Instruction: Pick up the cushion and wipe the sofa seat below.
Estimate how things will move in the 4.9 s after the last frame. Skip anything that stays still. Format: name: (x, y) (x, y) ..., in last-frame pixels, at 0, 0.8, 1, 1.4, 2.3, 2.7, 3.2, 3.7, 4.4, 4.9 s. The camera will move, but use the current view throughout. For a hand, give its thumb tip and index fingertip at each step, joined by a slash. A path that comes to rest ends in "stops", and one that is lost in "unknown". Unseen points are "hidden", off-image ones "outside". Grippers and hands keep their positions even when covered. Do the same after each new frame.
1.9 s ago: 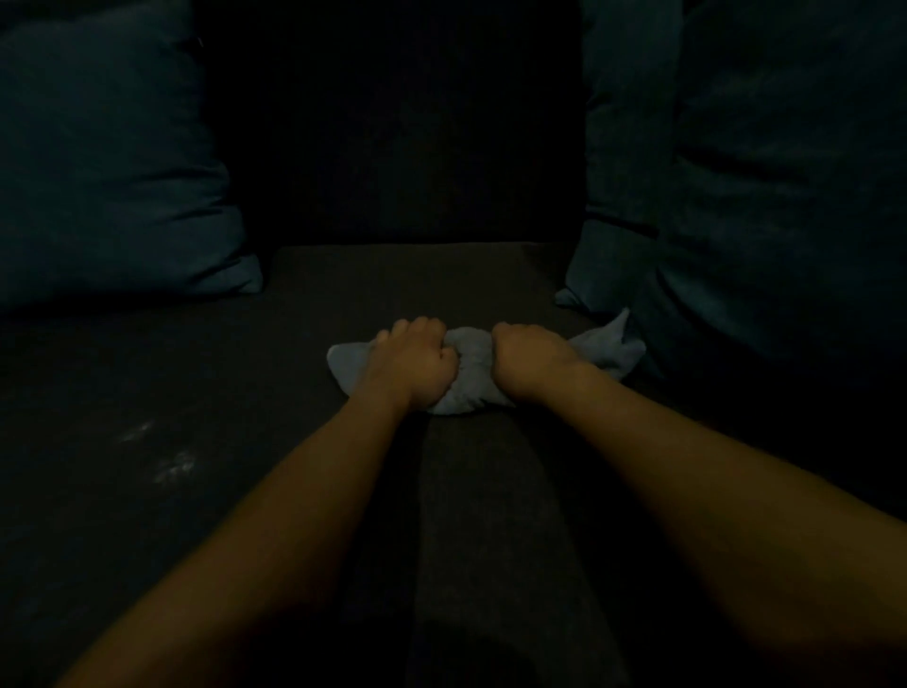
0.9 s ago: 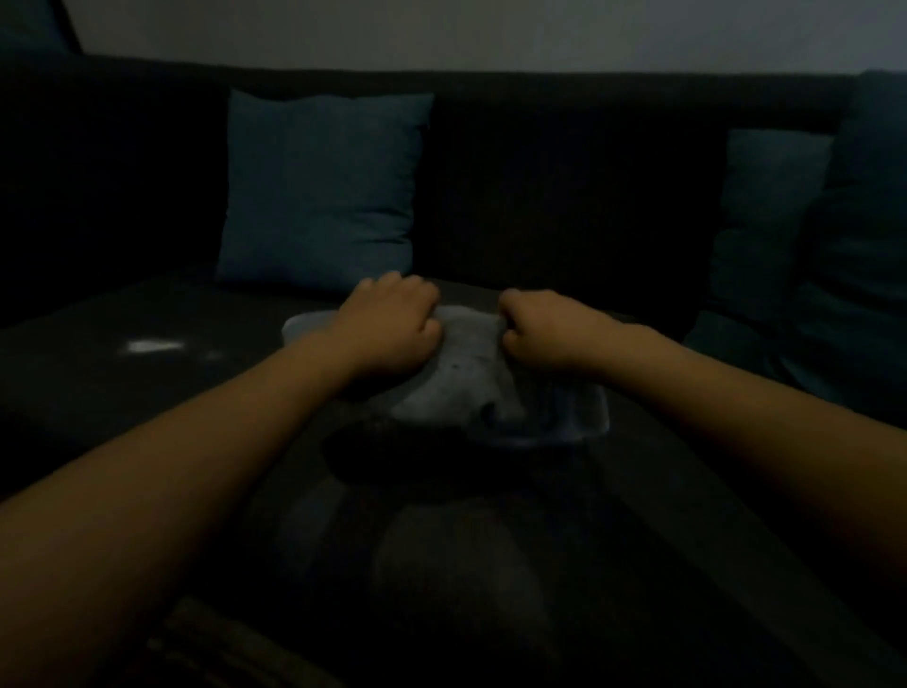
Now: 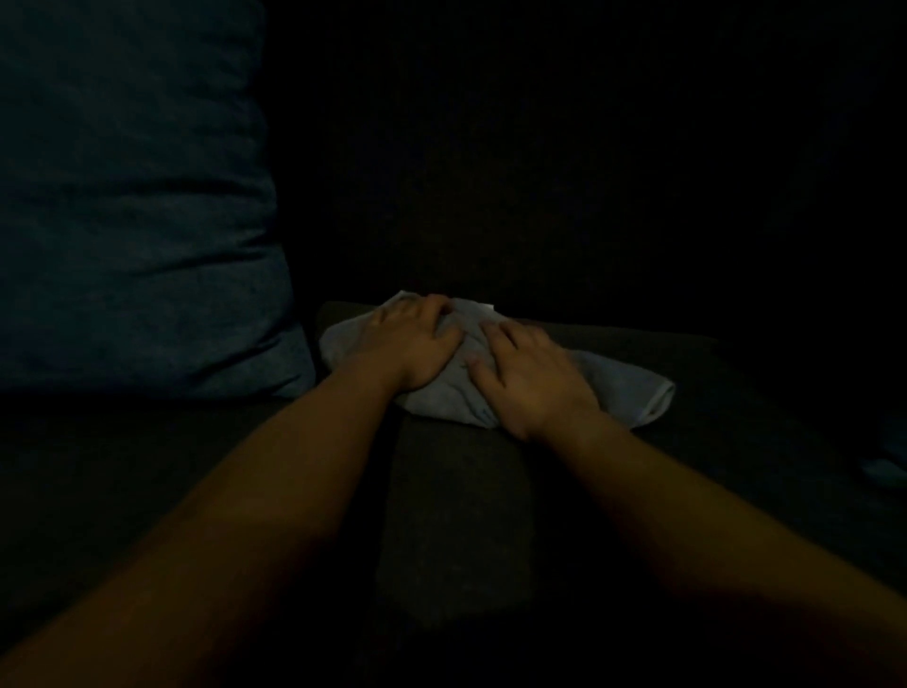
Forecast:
grey cleaning cloth: (475, 369) (464, 359) (466, 353) (432, 525) hidden hidden hidden outside outside (372, 90)
left hand: (457, 320)/(445, 299) (445, 321)/(422, 309) (458, 327)/(432, 306) (394, 515)/(380, 444) unknown
right hand: (470, 353)/(485, 318) (469, 336)/(476, 314) (463, 355)/(473, 335) (439, 552)/(472, 490) unknown

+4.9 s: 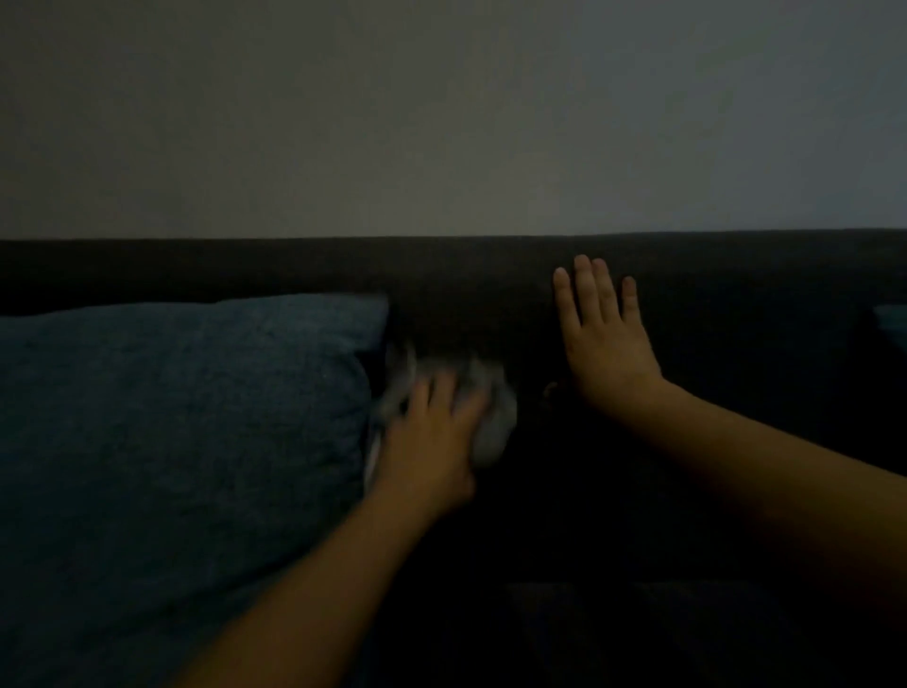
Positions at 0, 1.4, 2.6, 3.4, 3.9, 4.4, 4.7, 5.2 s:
grey cleaning cloth: (453, 409) (455, 463) outside outside outside outside (421, 687) (429, 627)
larger teal square cushion: outside outside outside outside outside outside (712, 467) (642, 475)
left hand: (471, 456)/(484, 369) (479, 512)/(478, 439) outside outside outside outside/(740, 509) (468, 571)/(408, 435) (457, 556)/(418, 488)
right hand: (542, 389)/(565, 266) (545, 386)/(568, 266) outside outside outside outside (668, 308)/(740, 236) (538, 411)/(593, 320)

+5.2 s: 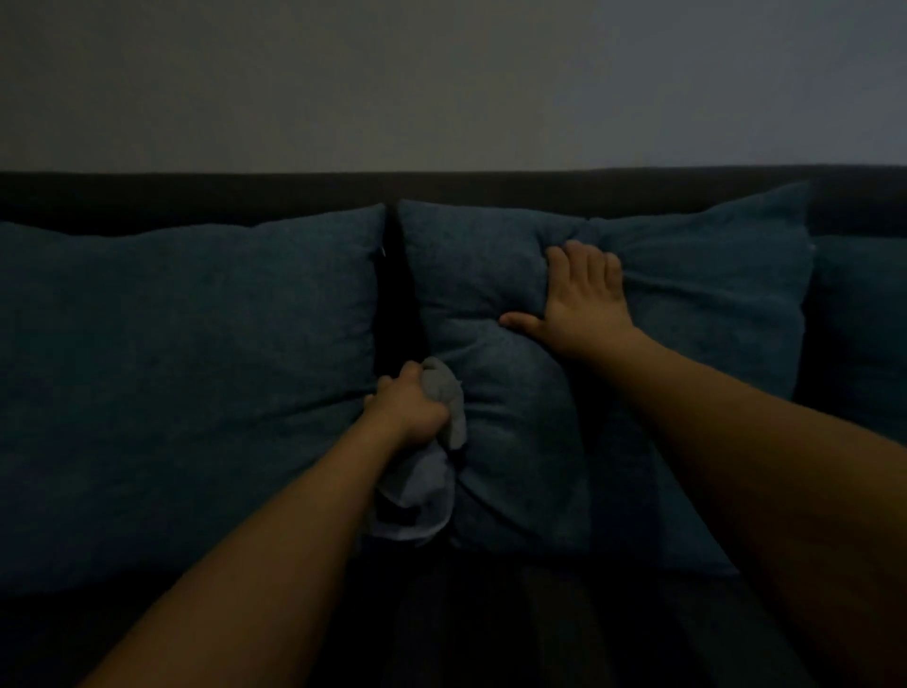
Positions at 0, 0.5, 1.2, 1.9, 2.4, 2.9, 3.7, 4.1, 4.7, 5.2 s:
grey cleaning cloth: (422, 457) (22, 536) (53, 524) outside (556, 584) (664, 596) outside outside (143, 522) outside
teal square cushion: (177, 390) (177, 390) (215, 410) (348, 400) outside (845, 467) (889, 520) (822, 608) (493, 392) (493, 392)
larger teal square cushion: (609, 383) (538, 322) stops
left hand: (442, 412)/(417, 371) (49, 461)/(42, 401) (83, 498)/(52, 443) outside (658, 528)/(586, 399) (740, 565)/(640, 458) outside/(451, 543) (568, 656)/(561, 546) (166, 462)/(198, 387) outside
right hand: (504, 313)/(554, 244) (150, 316)/(178, 219) (98, 364)/(133, 325) (128, 218)/(158, 146) (845, 286)/(903, 191) (836, 400)/outside (757, 338)/(767, 298) (730, 339)/(744, 293) (309, 385)/(336, 307) (79, 297)/(85, 207)

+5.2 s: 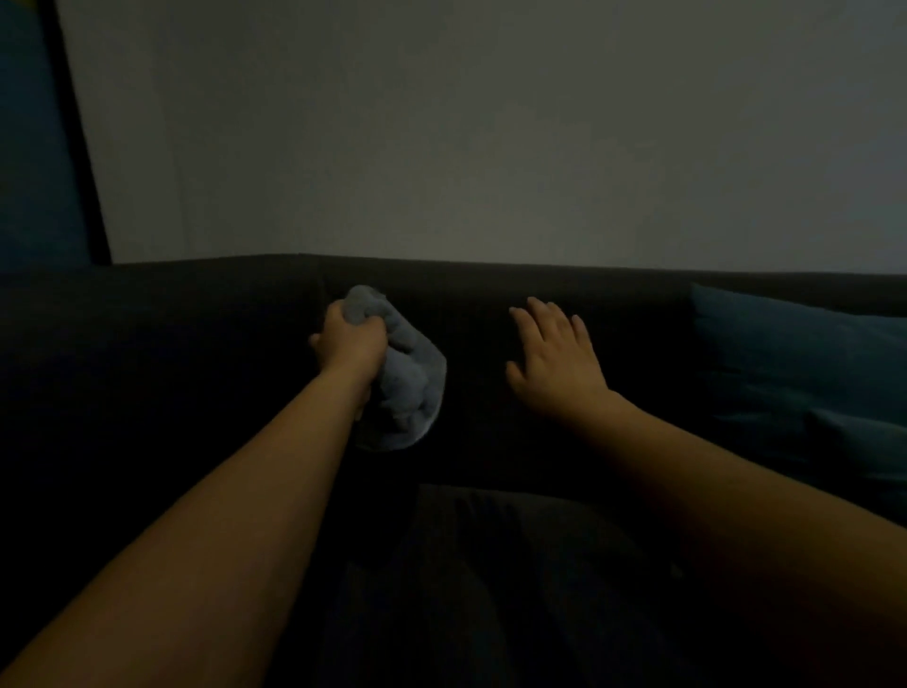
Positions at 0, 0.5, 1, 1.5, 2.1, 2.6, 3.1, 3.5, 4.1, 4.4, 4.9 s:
grey cleaning cloth: (397, 372) (367, 298) (469, 311) (591, 385) (580, 366) (415, 349) (370, 437) (374, 401) (429, 368) (460, 458) (487, 466)
left hand: (371, 316)/(355, 303) (390, 259)/(356, 255) (496, 289)/(462, 274) (626, 415)/(626, 370) (607, 407)/(620, 360) (437, 368)/(425, 331) (393, 455)/(374, 420) (399, 409)/(375, 381) (460, 387)/(450, 352) (481, 490)/(487, 453) (509, 486)/(510, 450)
right hand: (505, 361)/(515, 300) (506, 349)/(515, 277) (572, 341)/(571, 270) (661, 321)/(654, 271) (659, 320)/(661, 278) (478, 408)/(479, 343) (462, 424)/(466, 357) (466, 422)/(467, 358) (541, 488)/(570, 434) (552, 494)/(572, 447) (555, 495)/(572, 448)

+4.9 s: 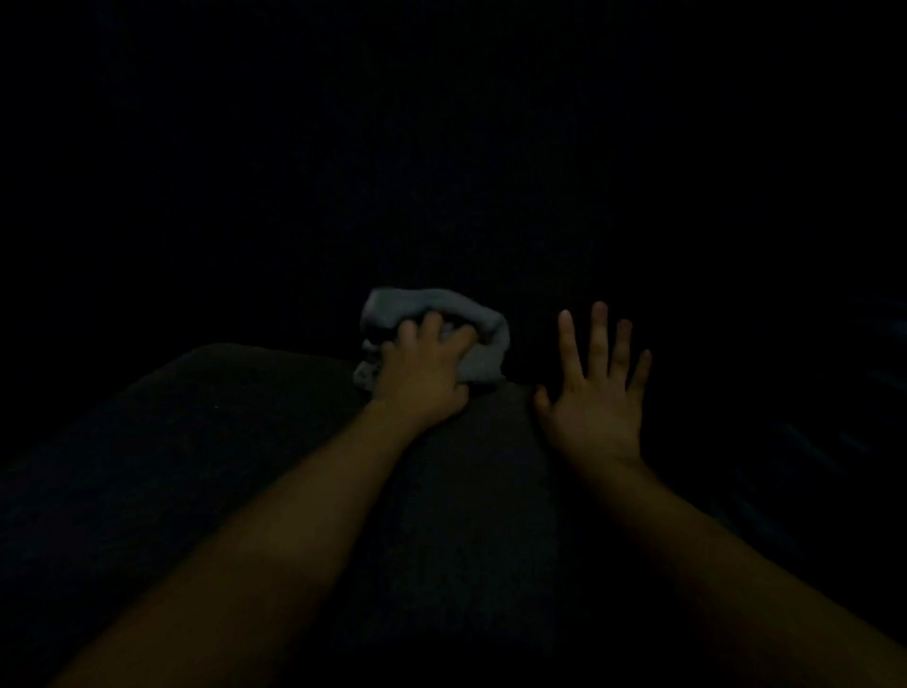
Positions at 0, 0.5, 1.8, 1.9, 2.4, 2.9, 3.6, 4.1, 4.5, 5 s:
grey cleaning cloth: (434, 335) (509, 162) (284, 258) (233, 258) (248, 354) (62, 492) (142, 617) (379, 379) (352, 655) (479, 409)
left hand: (466, 366)/(473, 312) (549, 220)/(526, 137) (283, 299)/(324, 235) (239, 280)/(265, 216) (246, 354)/(256, 347) (74, 456)/(102, 432) (212, 655)/(250, 555) (432, 376)/(392, 331) outside/(441, 592) (545, 423)/(514, 370)
right hand: (537, 383)/(574, 308) (599, 459)/(642, 415) (595, 466)/(607, 468) (439, 457)/(463, 424) (344, 425)/(374, 391) (360, 425)/(401, 392) (431, 433)/(469, 414) (570, 460)/(583, 430) (581, 479)/(599, 458) (703, 613)/(675, 550)

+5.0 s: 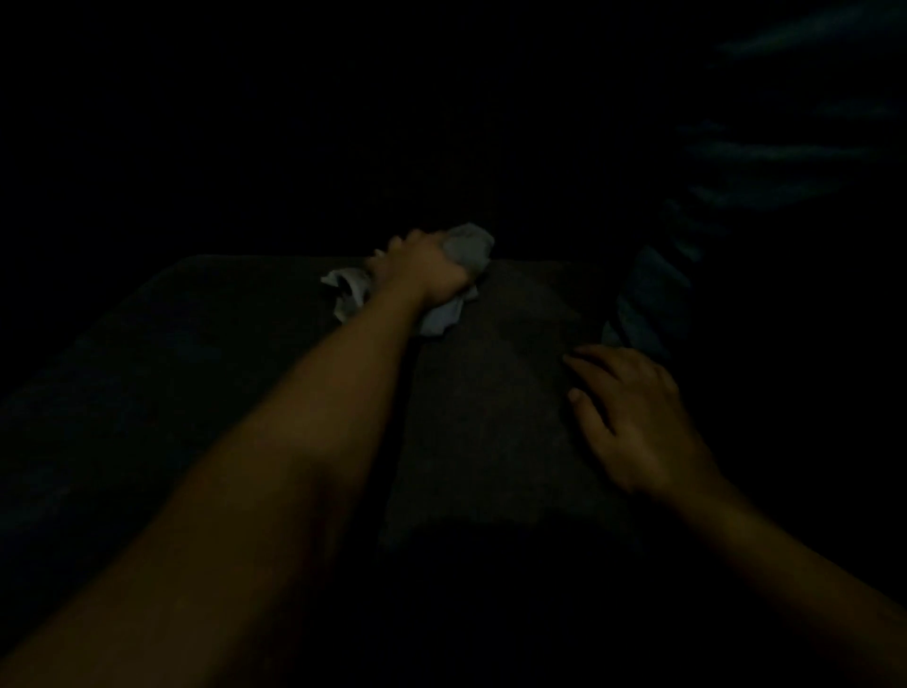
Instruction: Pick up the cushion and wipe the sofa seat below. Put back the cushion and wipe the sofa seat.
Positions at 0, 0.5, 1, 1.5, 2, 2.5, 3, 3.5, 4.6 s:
grey cleaning cloth: (422, 281) (426, 493) (532, 282) (501, 585) (543, 411) (280, 507) (119, 371) (23, 490) (96, 499)
left hand: (475, 284)/(452, 245) (464, 506)/(490, 448) (582, 270)/(566, 264) (578, 612)/(603, 554) (606, 408)/(605, 357) (329, 460)/(366, 425) (192, 335)/(184, 310) (155, 485)/(156, 402) outside
right hand: (570, 388)/(566, 358) (641, 393)/(649, 379) (695, 419)/(694, 387) (704, 441)/(699, 397) (721, 446)/(718, 388) (576, 431)/(565, 375) (354, 384)/(359, 346) (344, 404)/(360, 365) unknown

